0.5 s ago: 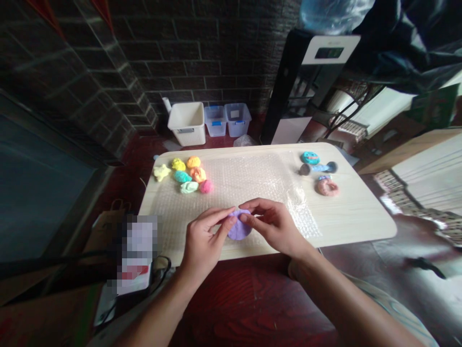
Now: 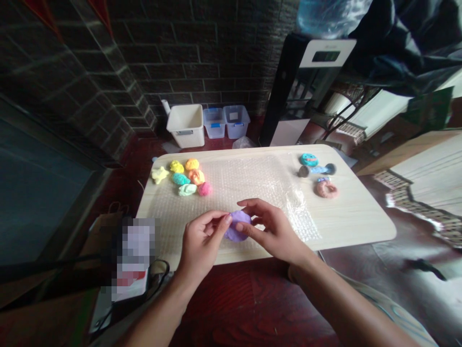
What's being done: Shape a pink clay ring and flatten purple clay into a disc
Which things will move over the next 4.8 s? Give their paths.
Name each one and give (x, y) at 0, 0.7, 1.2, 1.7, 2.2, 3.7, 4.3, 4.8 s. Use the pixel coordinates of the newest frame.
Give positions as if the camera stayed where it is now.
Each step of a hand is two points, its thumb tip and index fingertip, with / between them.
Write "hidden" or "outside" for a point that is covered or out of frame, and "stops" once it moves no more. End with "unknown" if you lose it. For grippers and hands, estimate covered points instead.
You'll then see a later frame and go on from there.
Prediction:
purple clay disc: (238, 227) (239, 230) (242, 226) (235, 224) (236, 221) (233, 220) (223, 240) (223, 245)
left hand: (233, 216)/(233, 217) (238, 218)/(238, 215) (245, 223)/(248, 223) (234, 217)/(240, 216) (235, 217)/(238, 222) (235, 218)/(236, 218) (214, 206)/(247, 214) unknown
right hand: (237, 226)/(237, 208) (240, 219)/(234, 210) (244, 219)/(237, 205) (239, 221)/(235, 218) (236, 226)/(242, 235) (235, 229)/(238, 233) (218, 247)/(216, 204) unknown

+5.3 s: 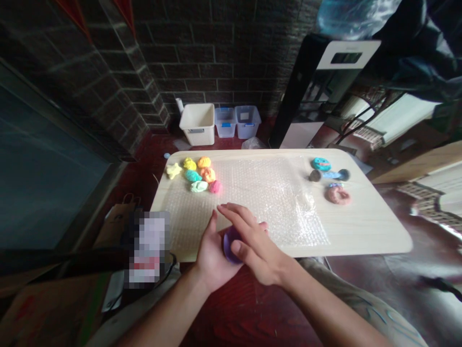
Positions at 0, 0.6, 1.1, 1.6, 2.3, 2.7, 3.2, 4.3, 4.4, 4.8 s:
purple clay disc: (233, 246) (217, 245) (222, 256) (227, 267) (242, 231) (241, 234) (241, 230) (241, 236) (241, 237) (245, 243)
left hand: (221, 207)/(254, 219) (207, 209)/(242, 207) unknown
right hand: (228, 247)/(216, 212) (224, 257)/(218, 253) unknown

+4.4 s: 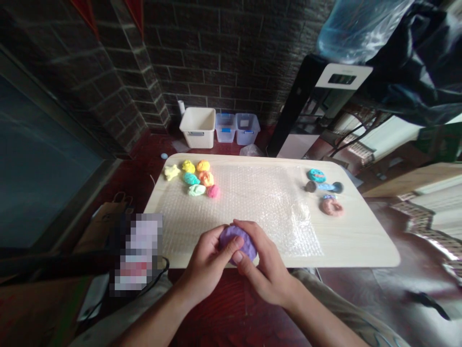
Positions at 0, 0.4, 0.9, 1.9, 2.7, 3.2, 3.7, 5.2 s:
left hand: (242, 235)/(240, 244) (250, 244)/(245, 246) (248, 245)/(245, 246) (242, 237)/(241, 242) (243, 239)/(245, 239) (240, 235)/(242, 236) stops
right hand: (237, 255)/(233, 224) (239, 255)/(232, 232) (247, 248)/(231, 234) (238, 257)/(237, 223) (239, 252)/(230, 231) (240, 251)/(237, 218) (236, 257)/(236, 221) (251, 236)/(239, 222)

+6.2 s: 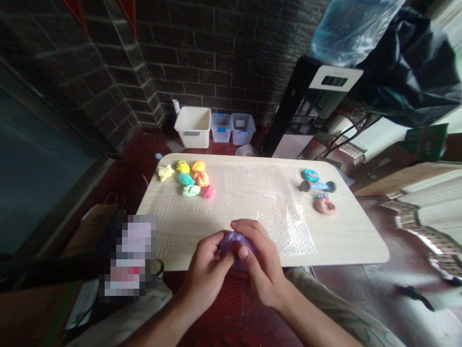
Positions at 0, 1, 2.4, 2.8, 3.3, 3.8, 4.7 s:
left hand: (246, 248)/(241, 249) (235, 243)/(235, 238) (241, 239)/(238, 242) (236, 240)/(237, 243) (238, 242)/(240, 241) (237, 242)/(237, 235) (248, 250)/(243, 250)
right hand: (242, 249)/(230, 231) (236, 253)/(228, 229) (242, 248)/(236, 225) (233, 256)/(234, 224) (234, 256)/(230, 227) (235, 256)/(231, 227) (237, 261)/(233, 227)

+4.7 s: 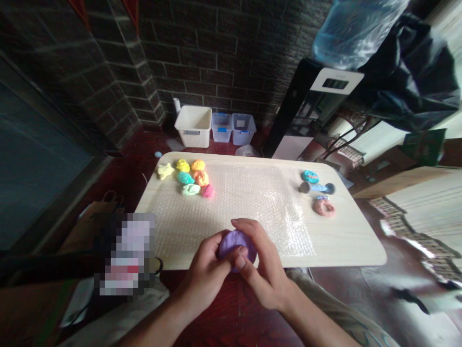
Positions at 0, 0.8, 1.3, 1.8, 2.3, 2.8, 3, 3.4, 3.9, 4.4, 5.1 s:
purple clay disc: (238, 250) (232, 246) (234, 249) (236, 250) (236, 252) (235, 251) (234, 247) (236, 253) (237, 257) (239, 261) (241, 255)
left hand: (247, 250)/(242, 250) (236, 238)/(236, 243) (238, 240)/(239, 241) (238, 244)/(238, 244) (243, 245)/(240, 244) (241, 243)/(239, 241) (240, 239)/(240, 241) (243, 242)/(243, 244) (247, 248)/(243, 251) (251, 256)/(244, 259) (251, 255)/(251, 250)
right hand: (236, 261)/(233, 227) (233, 259)/(229, 228) (236, 262)/(232, 227) (241, 263)/(234, 227) (238, 264)/(230, 232) (240, 259)/(231, 232) (243, 254)/(237, 224) (234, 260)/(228, 233) (238, 263)/(227, 239) (237, 269)/(226, 242) (229, 283)/(233, 233)

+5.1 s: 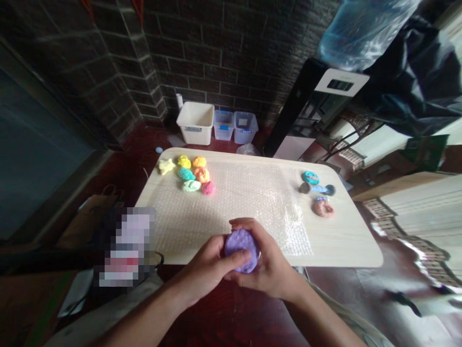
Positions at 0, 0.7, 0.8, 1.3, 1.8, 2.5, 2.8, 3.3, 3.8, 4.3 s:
purple clay disc: (241, 252) (244, 257) (243, 255) (246, 249) (249, 251) (247, 249) (247, 251) (248, 245) (247, 258) (246, 258)
left hand: (251, 252)/(250, 246) (256, 259)/(251, 261) (254, 259)/(251, 256) (258, 260)/(255, 252) (249, 256)/(251, 248) (246, 254)/(250, 253) (245, 254)/(249, 255) (246, 247)/(250, 247) (249, 258)/(247, 261) (251, 261)/(244, 263)
right hand: (228, 278)/(233, 229) (237, 275)/(234, 237) (238, 274)/(235, 236) (233, 268)/(237, 231) (236, 283)/(237, 225) (235, 275)/(236, 231) (235, 272)/(236, 236) (234, 262)/(239, 228) (237, 293)/(233, 238) (232, 294)/(231, 236)

